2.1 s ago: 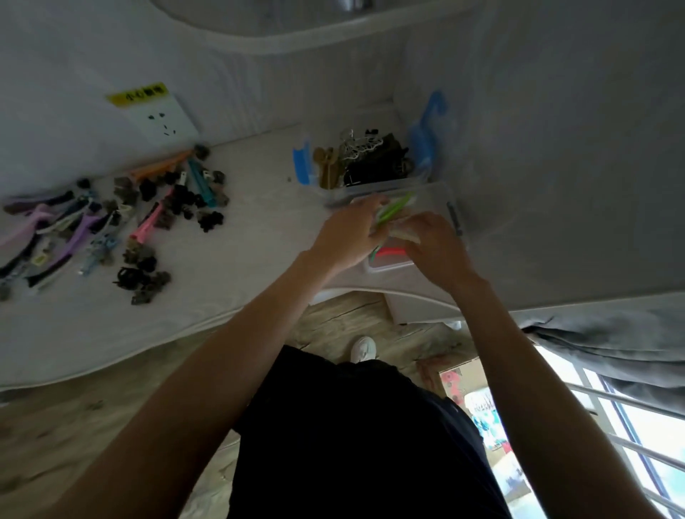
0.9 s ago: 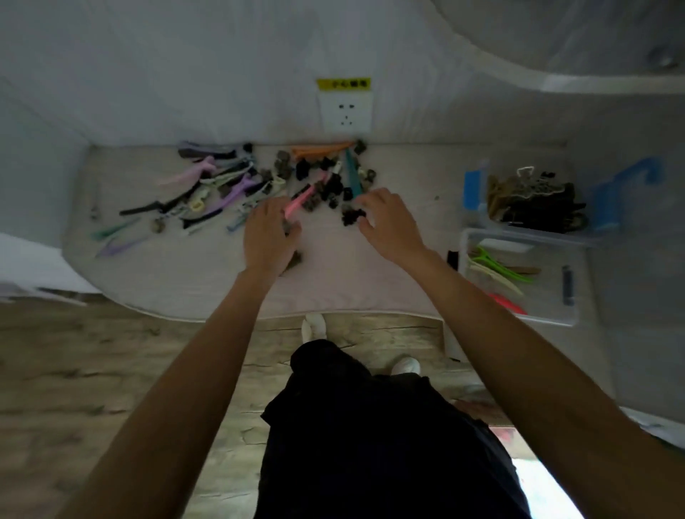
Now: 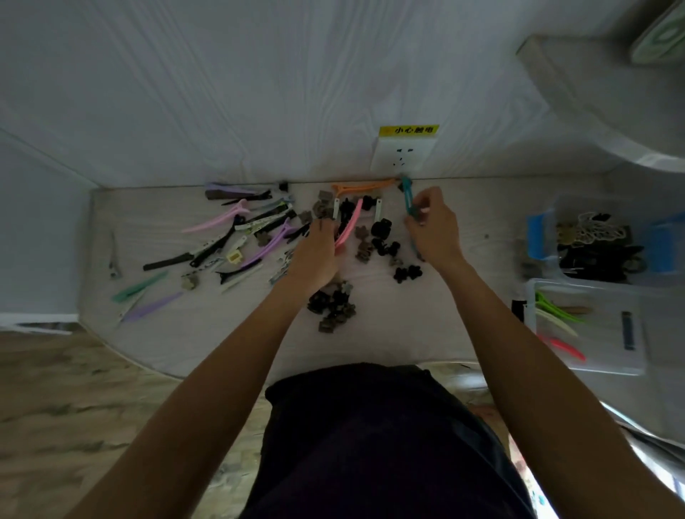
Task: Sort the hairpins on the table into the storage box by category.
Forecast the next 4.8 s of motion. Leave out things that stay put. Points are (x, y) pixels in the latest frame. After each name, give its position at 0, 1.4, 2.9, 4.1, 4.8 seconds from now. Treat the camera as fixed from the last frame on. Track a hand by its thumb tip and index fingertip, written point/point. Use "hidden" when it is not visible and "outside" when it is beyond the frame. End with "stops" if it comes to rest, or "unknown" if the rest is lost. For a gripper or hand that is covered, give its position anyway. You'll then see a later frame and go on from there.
coral pink hair clip: (350, 224) (280, 240) (267, 279) (249, 269) (535, 323)
teal hair clip: (408, 197) (363, 213) (291, 249) (362, 221) (562, 320)
orange hair clip: (363, 187) (356, 201) (276, 233) (356, 199) (547, 307)
left hand: (342, 244)/(333, 231) (278, 254)/(264, 244) (267, 282)/(260, 282) (253, 290)/(241, 292) (536, 344)/(519, 336)
right hand: (408, 216)/(413, 203) (381, 198)/(373, 192) (288, 251)/(287, 236) (346, 225)/(353, 241) (560, 335)/(555, 307)

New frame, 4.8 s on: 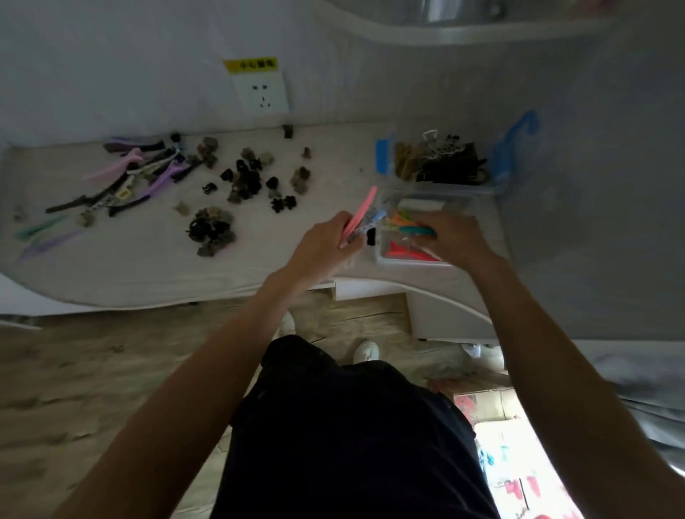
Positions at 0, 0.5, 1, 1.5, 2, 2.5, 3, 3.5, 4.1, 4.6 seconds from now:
coral pink hair clip: (360, 214) (431, 245) (420, 250) (420, 250) hidden hidden hidden hidden hidden hidden
teal hair clip: (417, 230) (466, 205) (413, 228) (424, 231) (424, 231) hidden hidden hidden hidden hidden
orange hair clip: (405, 220) (447, 193) (408, 216) (416, 219) (416, 219) hidden hidden hidden hidden hidden
purple hair clip: (158, 183) (158, 183) (158, 183) (158, 183) (158, 183) (133, 194) (137, 211) (100, 156) (120, 187) (154, 186)
pale pink hair clip: (116, 165) (116, 165) (116, 165) (116, 165) (116, 165) (116, 165) (116, 165) (101, 174) (119, 197) (145, 182)
mint green hair clip: (40, 227) (40, 227) (40, 227) (40, 227) (40, 227) (40, 227) (51, 224) (44, 224) (55, 203) (64, 185)
thin silver hair clip: (17, 205) (17, 205) (17, 205) (17, 205) (17, 205) (17, 205) (17, 205) (17, 205) (2, 192) hidden
left hand: (363, 234)/(355, 233) (421, 246)/(419, 219) (388, 241)/(389, 223) (216, 225)/(217, 215) (70, 254)/(56, 235) (37, 242)/(44, 238) (37, 234)/(37, 228) (32, 236)/(39, 238) (16, 196)/(0, 202) (56, 188)/(50, 191)
right hand: (410, 240)/(410, 218) (452, 206)/(454, 200) (427, 234)/(406, 208) (295, 228)/(280, 223) (162, 187)/(145, 179) (144, 191)/(142, 188) (144, 202)/(142, 198) (104, 159)/(106, 150) (133, 189)/(130, 180) (147, 184)/(155, 176)

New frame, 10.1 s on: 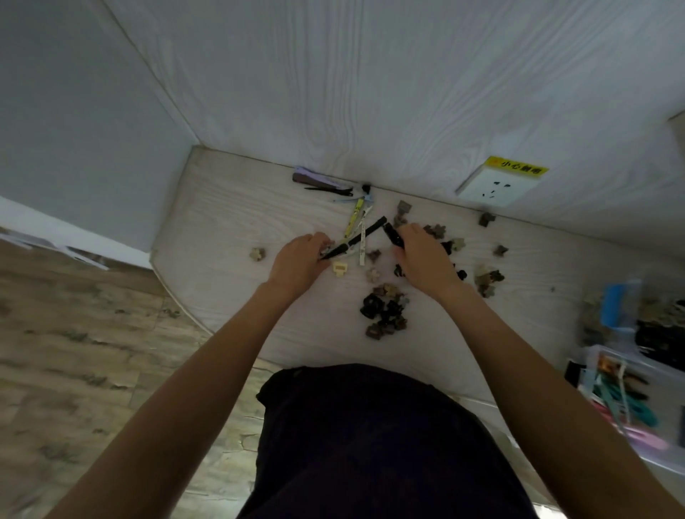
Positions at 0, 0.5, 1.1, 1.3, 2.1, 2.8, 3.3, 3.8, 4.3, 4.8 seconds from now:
long black hair clip: (340, 248) (305, 244) (328, 187) (327, 195) (403, 264) (647, 407) hidden hidden hidden hidden
black and white hair clips: (393, 234) (362, 235) (370, 226) (369, 229) (520, 297) (653, 402) hidden hidden hidden hidden
brown and lilac hair clips: (318, 179) (318, 179) (323, 182) (313, 196) (408, 255) hidden hidden hidden hidden hidden
slim black hair clip: (331, 190) (331, 190) (340, 192) (338, 192) (328, 216) (328, 216) (328, 216) (328, 216) (335, 208) (358, 208)
yellow patterned hair clip: (353, 217) (353, 217) (353, 217) (353, 217) (353, 217) (353, 217) (353, 217) (353, 217) (359, 218) (364, 232)
left hand: (329, 258)/(326, 242) (293, 249)/(294, 234) (316, 183)/(315, 167) (317, 198)/(305, 187) (409, 268)/(405, 283) (644, 405)/(644, 376) (532, 342)/(541, 333) (316, 233)/(307, 215) (320, 210)/(322, 207) (346, 208)/(342, 202)
right hand: (395, 242)/(397, 239) (374, 238)/(358, 221) (391, 246)/(387, 231) (391, 246)/(388, 237) (512, 295)/(500, 309) (673, 433)/(675, 404) (617, 388)/(605, 371) (402, 257)/(387, 242) (373, 227)/(358, 217) (389, 239)/(385, 230)

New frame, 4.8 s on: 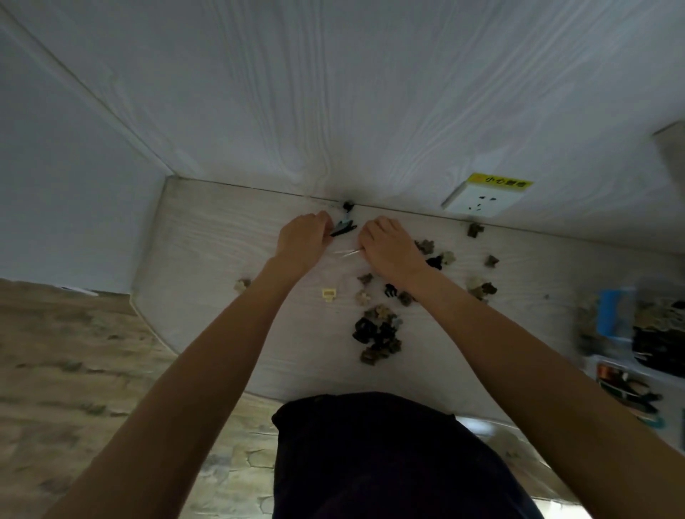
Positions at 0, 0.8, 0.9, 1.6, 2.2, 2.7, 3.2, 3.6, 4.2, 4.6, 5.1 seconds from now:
slim black hair clip: (342, 230) (294, 263) (316, 264) (568, 398) hidden hidden hidden hidden hidden hidden hidden
yellow patterned hair clip: (351, 253) (366, 256) (368, 256) (665, 397) hidden hidden (635, 400) stops
light blue hair clip: (342, 222) (291, 257) (312, 258) (560, 383) (643, 418) stops
small yellow claw clip: (330, 294) (330, 294) (330, 294) (330, 294) (330, 294) (330, 294) (330, 294) (330, 294) (330, 294) (368, 302) (371, 297)
bunch of brown and black mini claw clips: hidden hidden hidden (423, 282) (423, 282) (423, 282) (423, 282) (408, 288) (413, 291) (413, 304) (405, 295)
left hand: (330, 231)/(326, 224) (282, 275)/(277, 268) (302, 274)/(299, 266) (556, 396)/(553, 388) (654, 441)/(656, 412) (540, 404)/(537, 376) (317, 320)/(262, 298) (387, 305)/(375, 270) (396, 243)/(395, 227) (383, 355)/(359, 294) (385, 350)/(377, 311)
right hand: (376, 258)/(372, 250) (353, 250)/(355, 248) (371, 260)/(378, 263) outside/(681, 406) outside/(684, 423) (644, 439)/(610, 412) (471, 299)/(497, 269) (420, 294)/(421, 271) (431, 275)/(429, 256) (420, 355)/(452, 303) (386, 354)/(406, 311)

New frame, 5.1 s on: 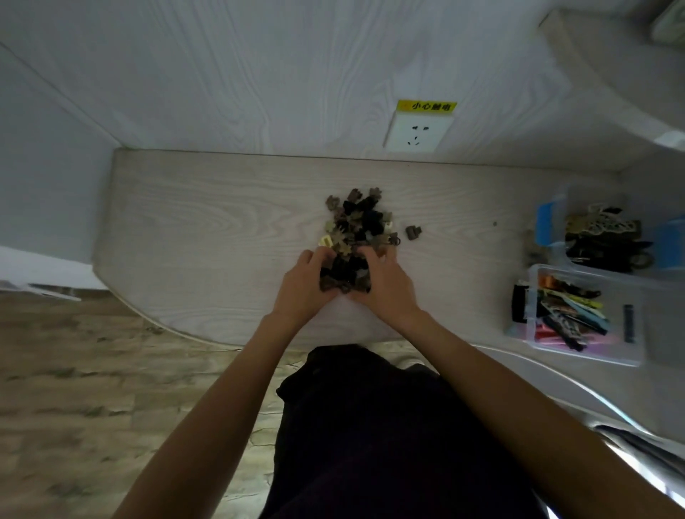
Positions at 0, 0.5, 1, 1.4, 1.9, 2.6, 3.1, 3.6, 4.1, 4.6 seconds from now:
bunch of dark mini claw clips: (346, 272) (355, 260) (378, 250) (537, 232) (591, 242) (586, 235) (586, 235) (586, 235) (586, 235) hidden
bunch of brown and black mini claw clips: (359, 235) (359, 235) (359, 235) (359, 235) (359, 235) (359, 240) (360, 243) (373, 252) (397, 255) (597, 233)
left hand: (343, 286)/(332, 251) (353, 276)/(343, 242) (378, 262)/(367, 233) (550, 248)/(539, 214) (601, 253)/(607, 224) (410, 236)/(411, 213) (367, 269)/(341, 228) (379, 271)/(368, 238) (394, 270)/(392, 243) (582, 245)/(589, 215)
right hand: (344, 290)/(360, 249) (357, 277)/(374, 253) (386, 270)/(390, 242) (549, 251)/(554, 227) (617, 248)/(617, 224) (483, 243)/(473, 223) (369, 269)/(388, 222) (368, 268)/(382, 235) (397, 272)/(398, 243) (584, 250)/(599, 220)

